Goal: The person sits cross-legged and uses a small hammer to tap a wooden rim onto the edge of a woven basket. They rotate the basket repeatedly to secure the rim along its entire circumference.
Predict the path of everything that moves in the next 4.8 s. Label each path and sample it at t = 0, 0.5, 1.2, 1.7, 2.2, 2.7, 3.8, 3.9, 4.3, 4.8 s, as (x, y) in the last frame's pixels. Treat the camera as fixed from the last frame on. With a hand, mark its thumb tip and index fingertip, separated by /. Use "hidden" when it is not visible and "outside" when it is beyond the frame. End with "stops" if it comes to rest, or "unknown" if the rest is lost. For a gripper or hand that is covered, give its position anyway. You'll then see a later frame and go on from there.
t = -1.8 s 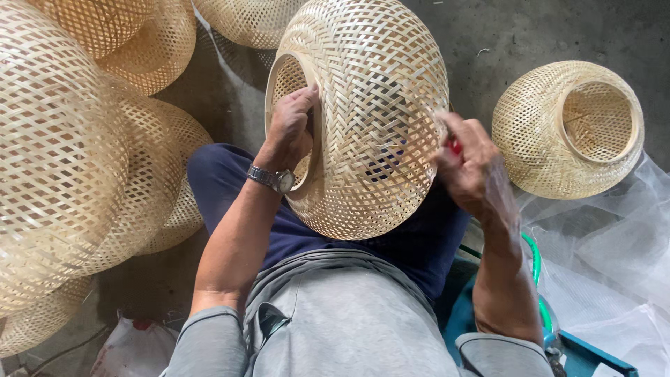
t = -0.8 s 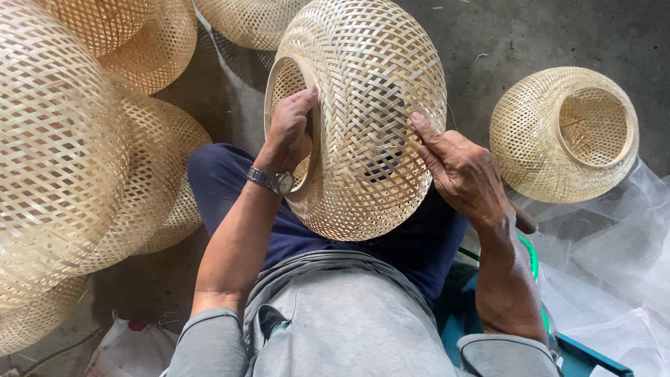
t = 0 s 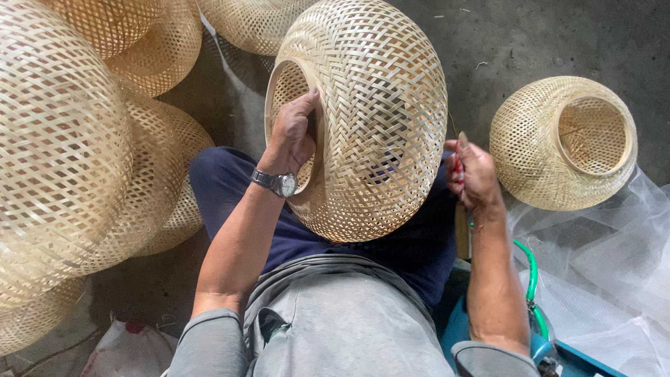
wooden-handled tool with red tip: (461, 194) (465, 172) (465, 174) (471, 193) (476, 206) (475, 208) (464, 183) stops
left hand: (311, 91)/(328, 95) (312, 88)/(331, 88) (316, 92)/(332, 99) (320, 89)/(335, 94) (323, 87)/(337, 89) (326, 74)/(340, 74) (347, 80)/(360, 81) (348, 80)/(360, 82) (349, 80)/(362, 79) (334, 82)/(349, 85)
right hand: (464, 138)/(446, 147) (441, 149)/(461, 117) (432, 138)/(435, 111) (470, 129)/(477, 109) (471, 154)/(476, 142) (471, 165)/(475, 148) (402, 152)/(417, 104) (404, 149)/(415, 104) (400, 147)/(399, 114) (495, 85)/(510, 53)

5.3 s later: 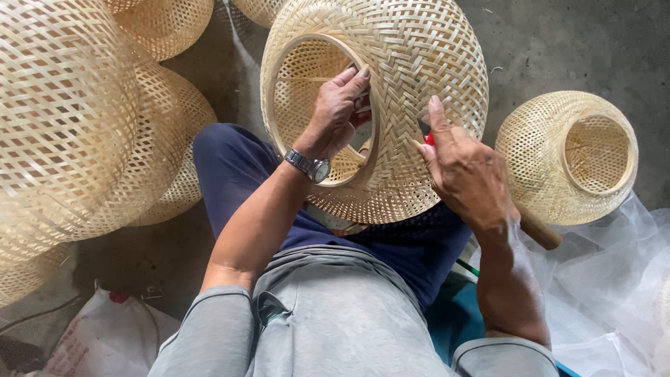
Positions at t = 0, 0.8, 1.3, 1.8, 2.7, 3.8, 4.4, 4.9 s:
round woven bamboo basket: (376, 103) (375, 102) (373, 101) (370, 89) (368, 94) (372, 103) stops
wooden-handled tool with red tip: (485, 183) (483, 177) (511, 159) (507, 179) (474, 173) (475, 184) (502, 148) (515, 135)
left hand: (363, 69)/(376, 74) (365, 71)/(377, 75) (353, 62)/(363, 66) (364, 62)/(377, 68) (403, 113)/(383, 72) (379, 92)/(380, 78) (385, 95)/(389, 74) (386, 98)/(392, 78)
right hand: (416, 147)/(434, 96) (433, 127)/(427, 94) (497, 141)/(529, 112) (487, 153)/(510, 130) (446, 145)/(454, 116) (429, 149)/(445, 117) (413, 142)/(404, 101) (417, 142)/(400, 119)

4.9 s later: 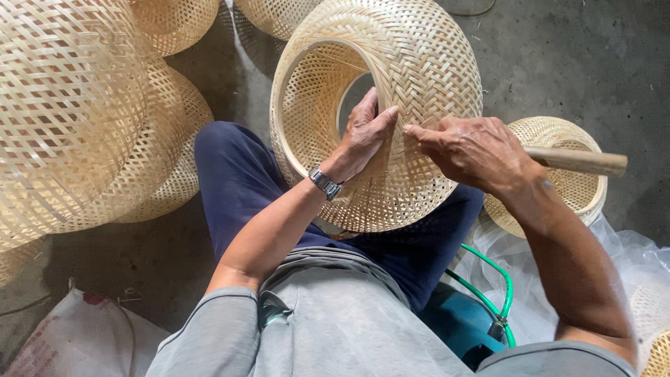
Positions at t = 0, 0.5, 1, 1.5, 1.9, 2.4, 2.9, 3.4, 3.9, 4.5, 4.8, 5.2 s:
round woven bamboo basket: (378, 112) (387, 126) (411, 141) (404, 145) (404, 140) (409, 130) (406, 122) (407, 117) (405, 112) (385, 111) (384, 124) (377, 126)
wooden-handled tool with red tip: (515, 151) (530, 140) (535, 167) (517, 186) (556, 157) (532, 189) (481, 202) (480, 202) (470, 201) (458, 193) (457, 200) (455, 201)
left hand: (395, 109)/(401, 90) (405, 121)/(414, 106) (416, 131)/(429, 118) (412, 132)/(425, 122) (415, 133)/(431, 119) (408, 108)/(409, 122) (420, 147)/(422, 85) (377, 94)/(395, 110) (354, 85)/(372, 94) (345, 131)/(358, 134) (343, 140)/(362, 142) (337, 141)/(352, 137)
right hand: (423, 152)/(408, 129) (437, 153)/(413, 142) (439, 164)/(418, 154) (429, 166)/(415, 155) (468, 105)/(456, 85) (527, 143)/(533, 139) (508, 141)/(478, 156) (506, 147)/(475, 159) (488, 156)/(469, 171) (484, 141)/(458, 149) (471, 150)/(459, 161) (459, 155)/(448, 158)

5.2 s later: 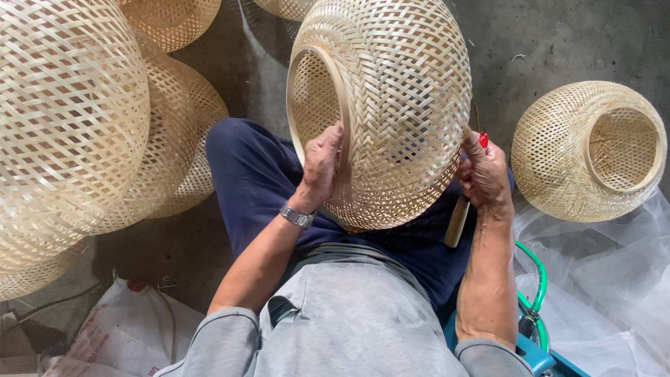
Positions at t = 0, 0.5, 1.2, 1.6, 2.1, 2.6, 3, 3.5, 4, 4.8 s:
round woven bamboo basket: (380, 109) (361, 112) (344, 116) (351, 115) (377, 103) (384, 103) (387, 109) (386, 104) (387, 102) (377, 102)
wooden-handled tool with red tip: (468, 185) (456, 194) (446, 201) (448, 204) (461, 220) (467, 230) (490, 236) stops
left hand: (338, 128)/(355, 123) (303, 116)/(322, 116) (272, 118)/(293, 109) (272, 105)/(294, 97) (330, 80)/(351, 76) (363, 92)/(385, 92) (372, 105)/(390, 102) (382, 102)/(392, 78) (364, 89)/(388, 90) (351, 110)/(367, 98)
right hand: (471, 135)/(459, 139) (441, 146)/(431, 132) (418, 165)/(418, 146) (426, 164)/(423, 147) (472, 174)/(456, 171) (490, 182)/(468, 183) (497, 183)/(489, 187) (493, 185)/(483, 192) (495, 186)/(482, 198) (495, 185)/(480, 191)

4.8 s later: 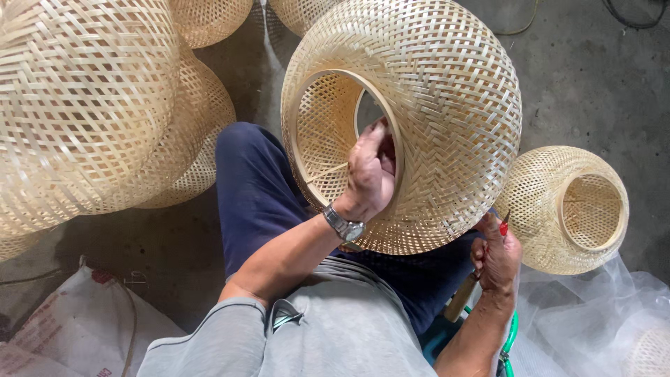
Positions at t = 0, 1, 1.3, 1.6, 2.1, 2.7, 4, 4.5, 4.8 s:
round woven bamboo basket: (402, 125) (400, 127) (400, 126) (402, 124) (416, 83) (409, 107) (442, 105) (414, 114) (406, 117)
wooden-handled tool with red tip: (479, 266) (471, 268) (472, 268) (473, 272) (477, 260) (466, 256) (455, 267) (471, 227) (466, 219)
left hand: (376, 128)/(393, 120) (348, 113)/(371, 106) (359, 91)/(383, 94) (381, 66)/(397, 68) (414, 86)/(423, 80) (422, 149)/(424, 147) (414, 122)/(423, 131) (328, 114)/(351, 120) (326, 110)/(351, 112)
right hand: (493, 219)/(477, 223) (485, 220)/(472, 214) (482, 220)/(470, 218) (484, 224)/(468, 224) (502, 216)/(484, 201) (491, 208)/(471, 200) (496, 223)/(474, 229) (494, 179)/(458, 170) (481, 175)/(450, 169)

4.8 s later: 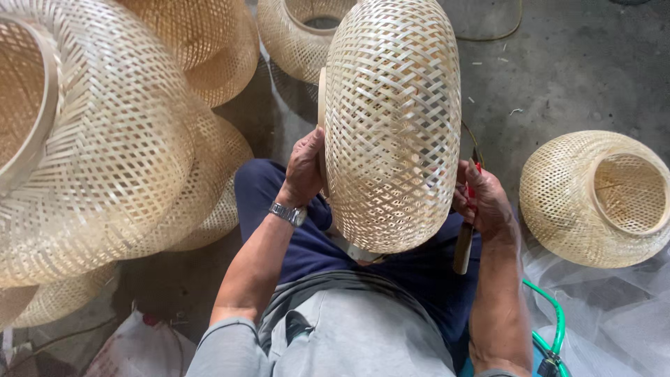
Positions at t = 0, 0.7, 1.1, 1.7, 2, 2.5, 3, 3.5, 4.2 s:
round woven bamboo basket: (392, 124) (378, 136) (379, 143) (401, 129) (398, 131) (387, 130) (388, 142) (395, 136) (378, 143)
wooden-handled tool with red tip: (469, 212) (450, 206) (448, 204) (461, 191) (467, 188) (449, 203) (451, 193) (452, 188) (441, 194)
left hand: (316, 130)/(340, 128) (310, 127)/(332, 125) (319, 126)/(338, 122) (332, 146)/(348, 148) (329, 130)/(346, 133) (326, 119)/(342, 122) (329, 127)/(347, 121) (329, 142)/(346, 149) (321, 121)/(337, 124)
right hand: (475, 166)/(446, 166) (451, 164)/(433, 168) (449, 157)/(436, 168) (468, 141)/(456, 147) (471, 136)/(464, 153) (442, 158)/(430, 165) (451, 147)/(442, 159) (455, 137)/(445, 147) (435, 151)/(419, 146)

